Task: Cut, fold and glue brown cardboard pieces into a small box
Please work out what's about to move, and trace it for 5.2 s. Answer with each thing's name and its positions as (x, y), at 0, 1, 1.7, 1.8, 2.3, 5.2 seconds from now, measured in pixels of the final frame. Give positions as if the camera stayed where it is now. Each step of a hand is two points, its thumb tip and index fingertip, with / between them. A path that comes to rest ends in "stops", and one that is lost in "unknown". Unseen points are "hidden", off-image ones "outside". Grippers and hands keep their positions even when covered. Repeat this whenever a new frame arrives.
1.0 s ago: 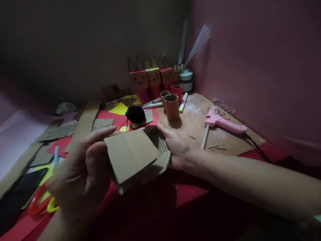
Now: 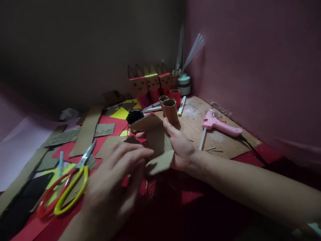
folded three-panel cardboard piece: (157, 142) (146, 159) (135, 149) (134, 149) (139, 146) (119, 143)
left hand: (140, 169)/(155, 163) (145, 176)/(151, 155) (144, 172)/(143, 151) (141, 169)/(142, 150) (124, 155)/(125, 141) (128, 150)/(120, 154)
right hand: (162, 120)/(135, 125) (159, 118)/(142, 136) (148, 149)/(152, 150) (147, 148)/(151, 149) (149, 146)/(157, 148) (135, 151)/(139, 152)

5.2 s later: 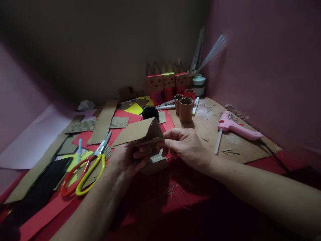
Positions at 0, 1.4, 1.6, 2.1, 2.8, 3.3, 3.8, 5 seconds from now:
folded three-panel cardboard piece: (141, 133) (157, 118) (155, 117) (160, 119) (150, 120) (150, 120) (155, 126) (167, 135)
left hand: (148, 141)/(142, 144) (154, 134)/(150, 139) (153, 132)/(146, 138) (148, 130)/(148, 129) (160, 137)/(153, 128) (161, 135)/(155, 126) (163, 138)/(155, 124) (167, 144)/(165, 133)
right hand: (157, 142)/(160, 143) (164, 134)/(167, 140) (161, 134)/(165, 141) (161, 136)/(162, 143) (158, 134)/(160, 146) (159, 135)/(162, 147) (157, 140)/(161, 146) (163, 131)/(158, 127)

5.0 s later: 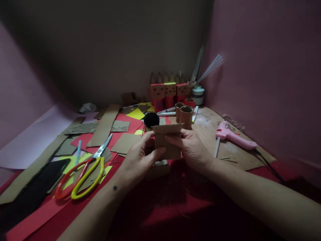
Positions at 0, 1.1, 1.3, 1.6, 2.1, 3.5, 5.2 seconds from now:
folded three-panel cardboard piece: (168, 140) (153, 134) (154, 134) (159, 129) (150, 115) (150, 125) (148, 126)
left hand: (168, 148)/(166, 138) (146, 128)/(150, 129) (147, 130)/(150, 127) (149, 129)/(146, 126) (160, 146)/(146, 119) (152, 126)/(153, 124) unknown
right hand: (165, 136)/(161, 132) (158, 154)/(158, 142) (159, 155)/(157, 136) (162, 150)/(160, 132) (153, 135)/(153, 122) (154, 144)/(153, 133) (158, 136)/(162, 122)

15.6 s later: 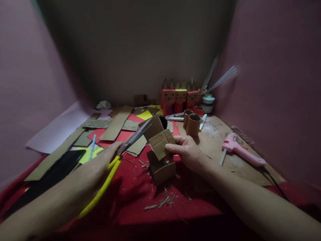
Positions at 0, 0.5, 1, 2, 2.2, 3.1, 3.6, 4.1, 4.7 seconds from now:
folded three-panel cardboard piece: (158, 137) (159, 136) (161, 130) (162, 140) (162, 141) (165, 146) (162, 145) (161, 145) (166, 147)
right hand: (164, 147)/(161, 148) (164, 146)/(162, 145) (165, 144)/(164, 143) (167, 140)/(159, 143) (167, 140)/(159, 138) (166, 146)/(157, 142) (166, 145)/(159, 141) (167, 146)/(162, 128) (166, 146)/(165, 141)

